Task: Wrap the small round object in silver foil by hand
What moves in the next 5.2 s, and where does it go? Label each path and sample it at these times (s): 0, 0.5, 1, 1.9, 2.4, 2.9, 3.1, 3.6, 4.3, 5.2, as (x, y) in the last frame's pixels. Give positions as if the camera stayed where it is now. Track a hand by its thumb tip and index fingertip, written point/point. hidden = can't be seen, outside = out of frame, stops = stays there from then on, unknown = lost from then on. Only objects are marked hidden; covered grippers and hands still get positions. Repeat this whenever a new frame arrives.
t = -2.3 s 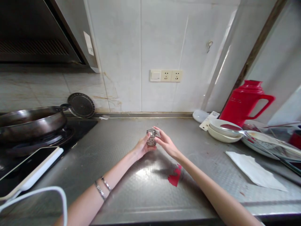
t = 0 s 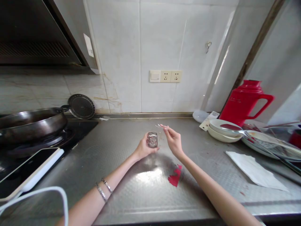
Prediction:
small folded white wipe: (160, 126) (154, 131) (158, 127) (156, 134) (151, 133) (150, 137) (159, 130) (152, 133) (154, 134) (151, 140)
right hand: (164, 129)/(161, 126) (158, 136)/(152, 132) (165, 130)/(159, 127) (159, 138)/(153, 139) (156, 142)/(149, 137) (156, 143)/(148, 140) (162, 133)/(157, 131) (157, 141)/(149, 137) (158, 138)/(153, 134) (156, 142)/(151, 142)

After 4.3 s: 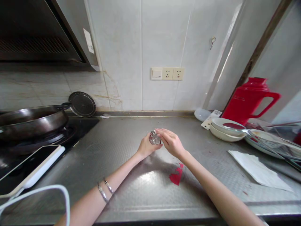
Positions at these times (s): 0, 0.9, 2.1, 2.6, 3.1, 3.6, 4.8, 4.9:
small folded white wipe: (156, 132) (152, 139) (155, 137) (158, 132) (159, 133) (158, 134) (152, 134) (151, 133)
left hand: (162, 145)/(157, 135) (159, 143)/(155, 138) (160, 140)/(156, 139) (160, 139)/(159, 139) (156, 136)/(159, 137) (160, 150)/(151, 128) (161, 150)/(158, 133) (162, 149)/(158, 133)
right hand: (160, 136)/(155, 132) (158, 140)/(153, 140) (160, 138)/(155, 137) (162, 131)/(155, 131) (153, 146)/(154, 129) (152, 141)/(152, 133) (158, 140)/(150, 135) (157, 142)/(149, 136)

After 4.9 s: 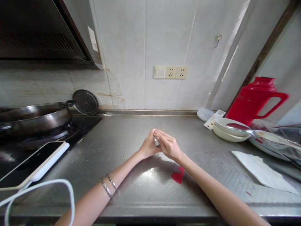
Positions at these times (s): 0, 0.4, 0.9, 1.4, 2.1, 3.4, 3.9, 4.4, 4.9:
small shiny faceted glass: (157, 141) (156, 136) (157, 138) (157, 135) stops
small folded white wipe: (154, 132) (159, 129) (158, 131) (161, 128) (155, 132) (159, 131) (165, 129) (155, 134) (164, 126)
left hand: (164, 148)/(161, 132) (162, 146)/(156, 128) (164, 147)/(159, 130) (164, 145)/(156, 130) (163, 144)/(161, 134) (165, 142)/(160, 135) (164, 140)/(158, 134) (161, 141)/(160, 137) (165, 142)/(159, 138)
right hand: (160, 140)/(152, 135) (166, 135)/(159, 130) (162, 135)/(156, 132) (166, 132)/(160, 128) (159, 139)/(152, 136) (162, 135)/(156, 131) (169, 127)/(162, 127) (159, 140)/(152, 136) (167, 129)/(162, 127)

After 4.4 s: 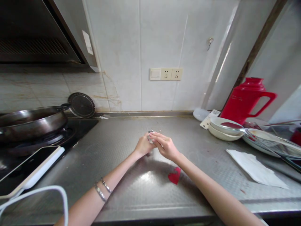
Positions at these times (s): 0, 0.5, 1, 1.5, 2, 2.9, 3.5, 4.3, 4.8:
small folded white wipe: (150, 136) (159, 128) (152, 136) (160, 131) (159, 130) (156, 131) (158, 133) (157, 128) (153, 131)
left hand: (157, 143)/(156, 139) (161, 143)/(155, 139) (157, 142)/(156, 142) (160, 142)/(156, 139) (158, 139)/(153, 138) (154, 134)/(158, 139) (159, 146)/(152, 128) (160, 147)/(154, 132) (159, 144)/(152, 132)
right hand: (155, 142)/(148, 138) (163, 131)/(158, 129) (155, 142)/(149, 140) (163, 132)/(158, 131) (164, 130)/(159, 129) (152, 145)/(153, 128) (152, 140)/(150, 134) (160, 130)/(156, 130) (158, 136)/(152, 133)

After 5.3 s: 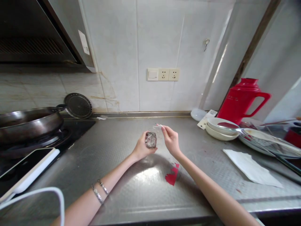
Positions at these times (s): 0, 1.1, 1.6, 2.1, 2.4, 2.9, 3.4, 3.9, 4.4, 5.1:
small folded white wipe: (158, 127) (157, 127) (148, 133) (151, 132) (153, 133) (146, 137) (152, 133) (149, 136) (154, 129) (147, 138)
right hand: (161, 129)/(156, 127) (161, 132)/(155, 127) (153, 140)/(146, 136) (156, 138)/(149, 133) (156, 134)/(151, 132) (151, 144)/(144, 141) (156, 136)/(151, 133) (154, 143)/(147, 137) (159, 133)/(154, 129) (154, 143)/(146, 141)

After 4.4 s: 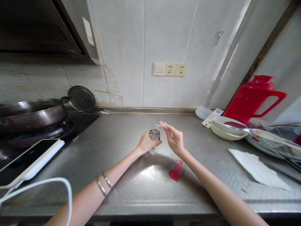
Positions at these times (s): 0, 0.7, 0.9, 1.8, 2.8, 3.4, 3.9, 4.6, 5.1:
small shiny faceted glass: (154, 135) (154, 133) (156, 136) (156, 135) (155, 134) (152, 133) (152, 134) (158, 129) (153, 133)
small folded white wipe: (159, 125) (152, 133) (153, 131) (157, 129) (159, 126) (159, 126) (156, 128) (164, 125) (159, 129)
left hand: (161, 141)/(157, 136) (160, 141)/(161, 136) (162, 143)/(161, 134) (163, 139)/(161, 138) (163, 137)/(161, 135) (160, 134)/(158, 134) (156, 129)/(159, 133) (164, 142)/(161, 129) (161, 142)/(154, 130)
right hand: (165, 129)/(160, 124) (159, 139)/(151, 137) (161, 137)/(153, 134) (160, 132)/(155, 129) (161, 129)/(157, 127) (162, 128)/(157, 125) (152, 142)/(153, 126) (159, 132)/(158, 125) (154, 138)/(154, 127)

